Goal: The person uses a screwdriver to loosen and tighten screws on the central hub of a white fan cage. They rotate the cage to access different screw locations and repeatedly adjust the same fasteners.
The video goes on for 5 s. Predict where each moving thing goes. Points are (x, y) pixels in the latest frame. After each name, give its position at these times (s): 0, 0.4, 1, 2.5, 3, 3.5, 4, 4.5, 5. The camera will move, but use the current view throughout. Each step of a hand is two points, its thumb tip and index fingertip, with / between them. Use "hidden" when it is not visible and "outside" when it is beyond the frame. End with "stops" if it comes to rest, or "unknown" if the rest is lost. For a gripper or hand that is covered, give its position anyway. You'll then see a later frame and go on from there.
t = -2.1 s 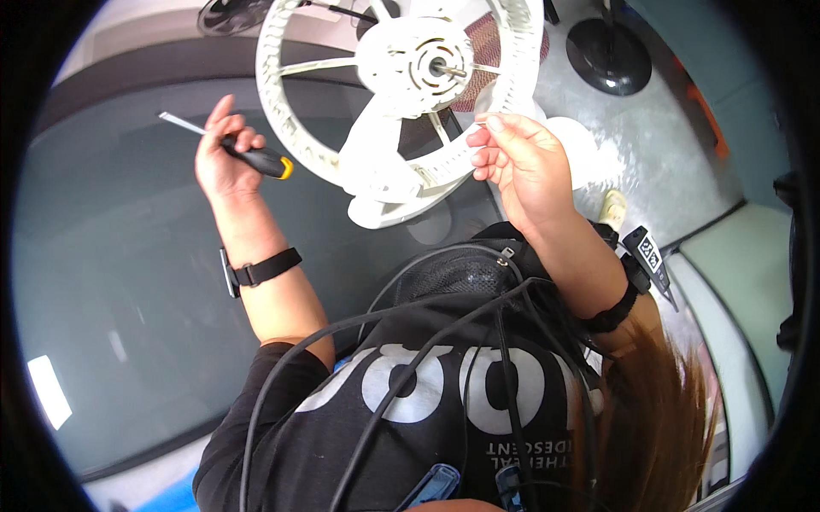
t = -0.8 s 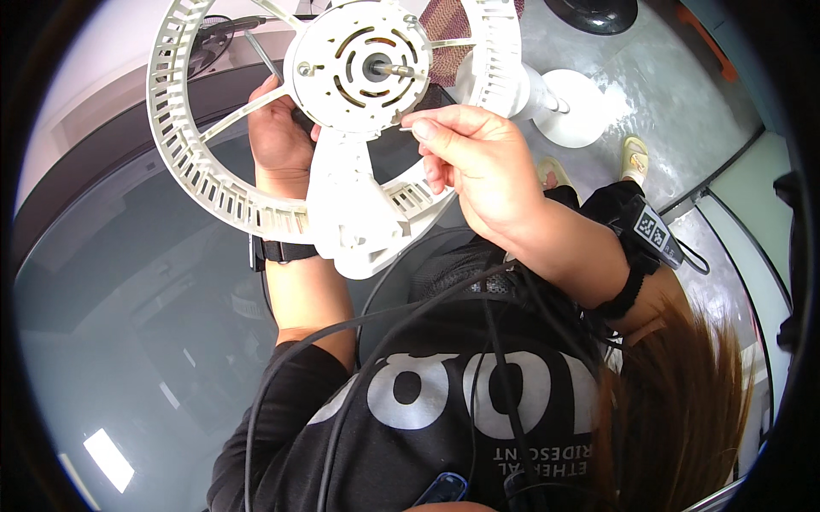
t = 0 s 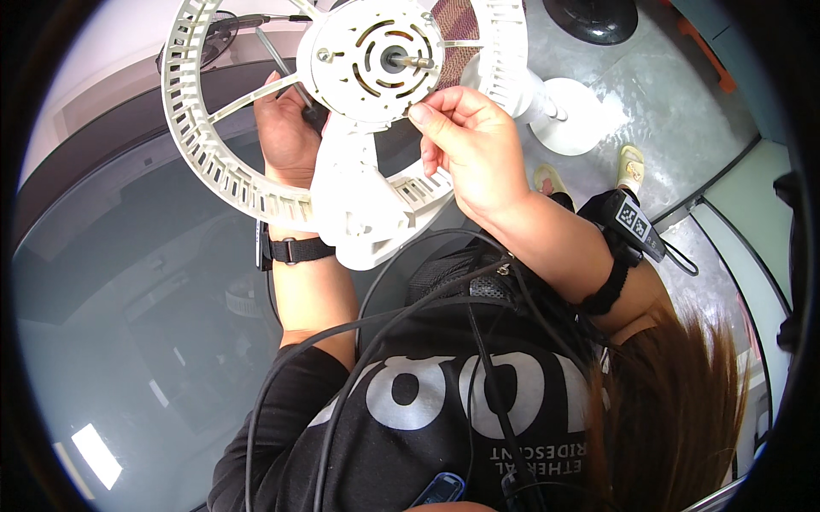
black and yellow screwdriver: (302, 92) (306, 100) (310, 111) (201, 211) outside outside outside outside (536, 1)
white fan cage with motor hub: (374, 61) (378, 63) (373, 75) (298, 9) (381, 0) outside (386, 4) (386, 6) (356, 6)
small metal screw: (406, 115) (407, 122) (412, 138) hidden hidden hidden hidden hidden hidden
small metal screw: (325, 55) (325, 55) (325, 55) (325, 55) (325, 55) (325, 55) (293, 5) (309, 2) (359, 2)
left hand: (265, 77)/(330, 58) (270, 80)/(330, 62) (270, 89)/(338, 78) (172, 220)/(191, 195) (261, 42)/(237, 31) (278, 25)/(270, 3) (283, 31)/(272, 7) (284, 36)/(274, 11) (346, 17)/outside
right hand: (412, 108)/(414, 114) (411, 115)/(417, 115) (418, 130)/(427, 124) (359, 201)/(313, 143) (663, 65)/outside (614, 38)/outside (603, 36)/outside (615, 47)/outside (608, 49)/outside

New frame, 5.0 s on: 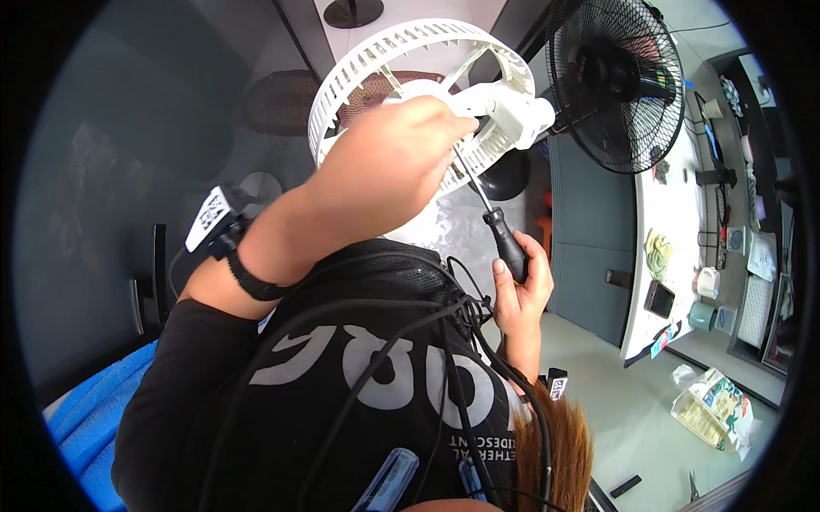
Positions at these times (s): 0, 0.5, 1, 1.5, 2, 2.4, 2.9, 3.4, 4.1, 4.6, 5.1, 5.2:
black and yellow screwdriver: (489, 210) (486, 205) (523, 208) (518, 206) (520, 204) (515, 198) (517, 199) (519, 202) (518, 207) stops
white fan cage with motor hub: (425, 115) (428, 126) (431, 131) (419, 131) (418, 131) (425, 134) (420, 133) (427, 135) (432, 138) (422, 135) (414, 134) (413, 133)
small metal screw: (431, 126) (420, 124) (398, 121) (374, 126) (359, 127) (362, 121) (368, 131) (345, 118) (347, 131) (349, 126) (350, 120) (348, 118)
left hand: (440, 157)/(468, 133) (427, 132)/(432, 122) (425, 137)/(429, 127) (409, 132)/(408, 124) (399, 135)/(396, 128) (411, 140)/(418, 124) (407, 139)/(409, 126) (396, 132)/(395, 117) (395, 136)/(401, 129) (392, 135)/(394, 129) stops
right hand: (496, 259)/(517, 236) (498, 250)/(513, 226) (528, 253)/(539, 231) (524, 247)/(534, 225) (526, 246)/(536, 224) (519, 239)/(526, 219) (522, 238)/(532, 217) (522, 243)/(529, 223) (522, 248)/(529, 228) stops

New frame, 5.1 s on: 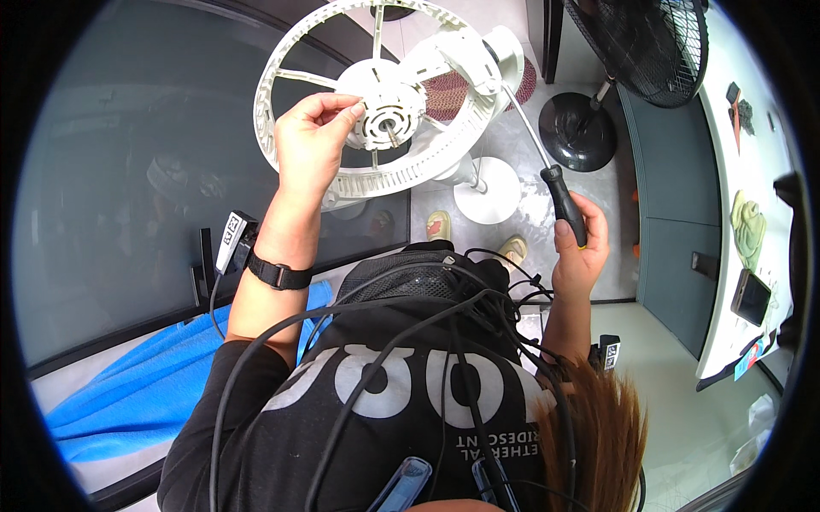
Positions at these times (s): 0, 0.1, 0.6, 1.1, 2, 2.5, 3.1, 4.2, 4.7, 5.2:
black and yellow screwdriver: (548, 169) (550, 168) (555, 165) (556, 165) (428, 177) (418, 177) (417, 179) (413, 177) (422, 176) (431, 178)
left hand: (360, 109)/(357, 102) (359, 107)/(355, 101) (360, 112)/(355, 104) (356, 104)/(351, 98) (363, 104)/(373, 77) (364, 101)/(374, 76) (361, 104)/(369, 88) (361, 101)/(370, 90) (357, 106)/(364, 93) (317, 103)/(320, 50)
right hand: (556, 221)/(569, 196) (558, 220)/(570, 195) (562, 217)/(575, 192) (563, 218)/(576, 194) (450, 240)/(464, 206) (444, 237)/(453, 203) (448, 241)/(442, 210) (440, 248)/(430, 212) (445, 225)/(473, 218) (438, 253)/(468, 239)

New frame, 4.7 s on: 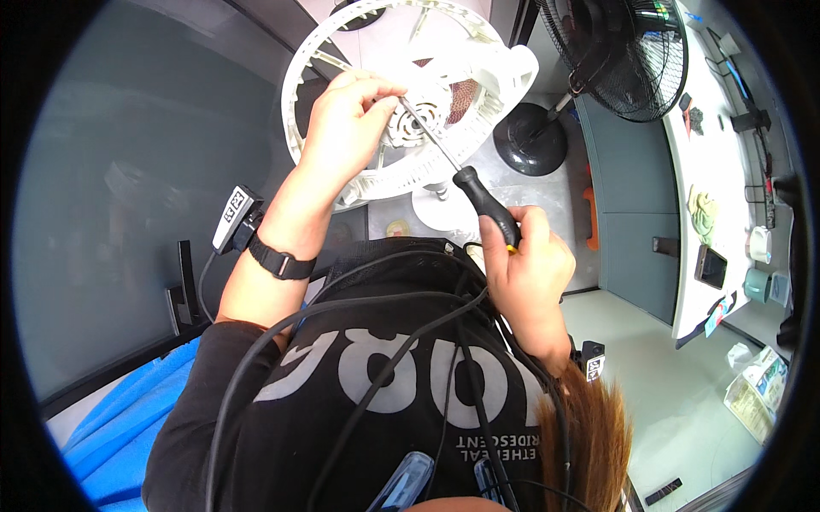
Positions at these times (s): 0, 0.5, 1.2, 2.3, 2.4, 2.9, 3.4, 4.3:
black and yellow screwdriver: (461, 173) (471, 175) (483, 151) (504, 165) (508, 164) (515, 171) (509, 164) (509, 164)
white fan cage with motor hub: (407, 105) (385, 101) (376, 100) stops
small metal screw: (400, 96) (411, 96) (406, 96) (429, 102) (430, 102) (440, 105) (432, 103) (431, 103)
left hand: (390, 100)/(398, 89) (348, 92)/(350, 39) (346, 91)/(352, 43) (340, 86)/(345, 43) (343, 91)/(348, 44) (341, 87)/(345, 47) (339, 87)/(344, 49) (341, 94)/(344, 51)
right hand: (484, 218)/(510, 211) (485, 243)/(514, 228) (516, 212)/(542, 175) (562, 208)/(565, 203) (557, 211)/(561, 208) (556, 218)/(565, 217) (558, 222)/(564, 220) (544, 218)/(563, 220)

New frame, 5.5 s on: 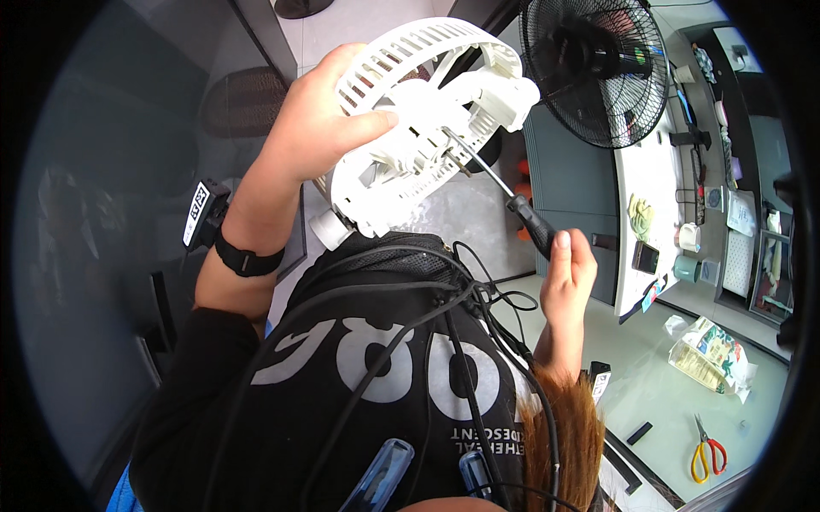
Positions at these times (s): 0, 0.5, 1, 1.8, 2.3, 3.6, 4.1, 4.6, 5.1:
left hand: (389, 117)/(383, 65) (410, 100)/(433, 86) (419, 106)/(440, 97) (422, 113)/(440, 97) (426, 115)/(447, 103) (425, 110)/(444, 97) (421, 112)/(438, 98) stops
right hand: (561, 232)/(552, 254) (536, 239)/(560, 221) (515, 262)/(535, 234) (531, 244)/(546, 212) (535, 253)/(550, 219) (538, 227)/(535, 220) (540, 227)/(540, 215) (512, 252)/(535, 223) (524, 244)/(537, 225)

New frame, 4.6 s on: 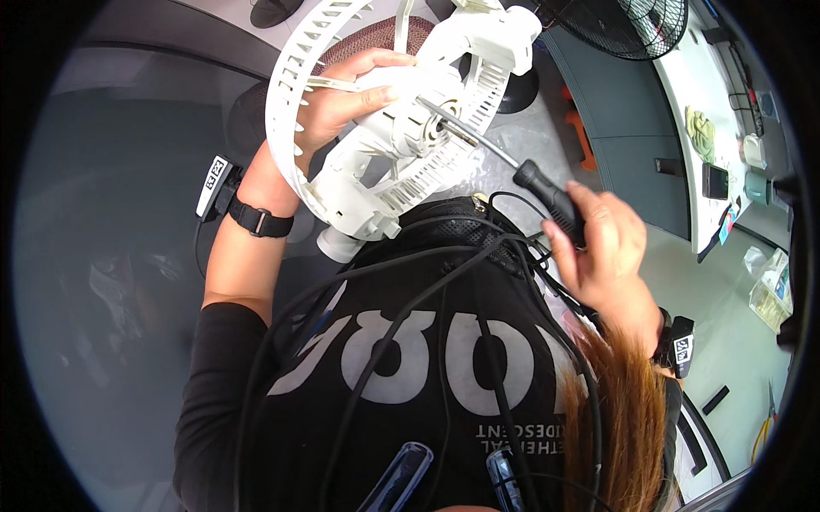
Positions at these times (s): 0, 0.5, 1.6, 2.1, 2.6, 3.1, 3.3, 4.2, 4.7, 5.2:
black and yellow screwdriver: (520, 169) (519, 163) (517, 190) (537, 176) (532, 170) (532, 170) (534, 172) (538, 165) (528, 176) (539, 167)
left hand: (398, 92)/(416, 67) (391, 89)/(409, 67) (380, 83)/(401, 62) (355, 83)/(370, 60) (357, 91)/(373, 66) (362, 87)/(376, 64) stops
right hand: (549, 224)/(569, 186) (562, 212)/(573, 186) (577, 209)/(558, 210) (561, 214)/(575, 188) (557, 208)/(570, 183) (558, 211)/(571, 185) (562, 216)/(583, 193) (584, 222)/(602, 194) (553, 230)/(572, 192) (567, 220)/(594, 194)

